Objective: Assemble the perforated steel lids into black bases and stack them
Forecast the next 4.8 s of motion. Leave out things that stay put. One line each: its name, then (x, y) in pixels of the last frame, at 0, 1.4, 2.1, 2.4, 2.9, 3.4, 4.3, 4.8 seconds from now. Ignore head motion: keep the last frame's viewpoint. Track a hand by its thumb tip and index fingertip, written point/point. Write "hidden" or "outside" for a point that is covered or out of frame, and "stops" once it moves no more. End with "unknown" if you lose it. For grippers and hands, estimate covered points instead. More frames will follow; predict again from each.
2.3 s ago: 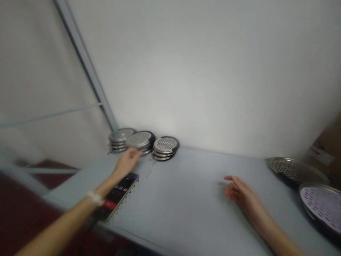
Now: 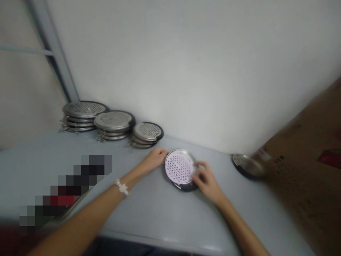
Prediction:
purple perforated disc: (178, 168) (164, 159) (166, 161) (165, 160) (164, 159) (161, 160) (184, 192) (183, 196)
perforated steel lid: (181, 166) (169, 163) (169, 163) (169, 163) (166, 163) (163, 164) (170, 165) (167, 160)
plain steel tray: hidden (193, 183) (186, 197) stops
black plastic base: (186, 185) (212, 173) (221, 172) stops
left hand: (170, 154)/(170, 161) (173, 183)/(179, 188) (161, 165)/(162, 154) (160, 161)/(160, 152) (161, 158)/(159, 150) (157, 153)/(158, 151) (175, 161)/(176, 160) (182, 182)/(182, 178)
right hand: (192, 176)/(195, 181) (216, 163)/(215, 167) (194, 176)/(190, 176) (197, 175)/(196, 177) (163, 167)/(167, 149) (158, 173)/(162, 152) (177, 204)/(188, 177) (192, 191)/(191, 180)

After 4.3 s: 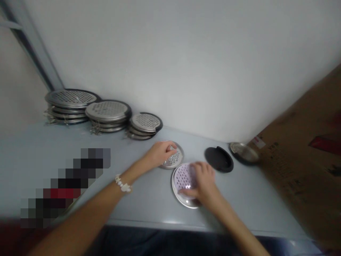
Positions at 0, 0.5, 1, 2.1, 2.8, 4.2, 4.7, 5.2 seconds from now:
purple perforated disc: (186, 179) (186, 183) (188, 184) (191, 194) (196, 181) (198, 180) (193, 180) (189, 179)
perforated steel lid: (172, 155) (168, 151) (168, 151) (171, 155) (167, 152) (167, 161) (201, 190) (212, 182)
plain steel tray: (188, 187) (188, 187) (189, 185) (191, 195) (197, 182) (198, 181) (195, 181) (192, 180)
left hand: (176, 151)/(177, 150) (183, 170)/(184, 167) (183, 164)/(182, 163) (170, 146)/(173, 146) (174, 159)/(177, 162) (157, 151)/(144, 159) (184, 170)/(169, 182) (140, 154)/(139, 150)
right hand: (179, 190)/(189, 165) (194, 178)/(192, 168) (189, 207)/(196, 189) (199, 223)/(202, 209) (204, 202)/(207, 198) (202, 202)/(205, 194) unknown

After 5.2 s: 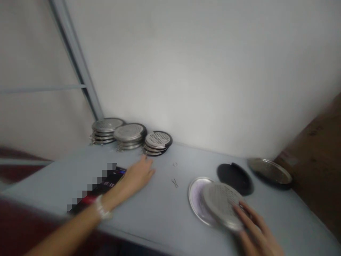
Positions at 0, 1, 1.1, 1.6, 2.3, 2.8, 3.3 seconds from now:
perforated steel lid: (224, 205) (211, 202) (211, 201) (207, 200) (202, 182) (210, 186) (211, 187)
plain steel tray: (201, 201) (211, 208) (211, 207) (208, 205) (202, 186) (210, 190) (213, 190)
black plastic base: (235, 178) (235, 178) (235, 178) (235, 178) (232, 178) (219, 183) (220, 173)
left hand: (152, 169)/(151, 165) (207, 224)/(208, 188) (205, 224)/(207, 188) (200, 221)/(201, 190) (197, 204)/(195, 178) (209, 212)/(204, 183) (205, 187)/(207, 192)
right hand: (239, 225)/(234, 207) (220, 231)/(221, 210) (220, 228)/(222, 209) (225, 224)/(221, 207) (244, 176)/(247, 168) (226, 180)/(225, 182) (230, 156)/(218, 166)

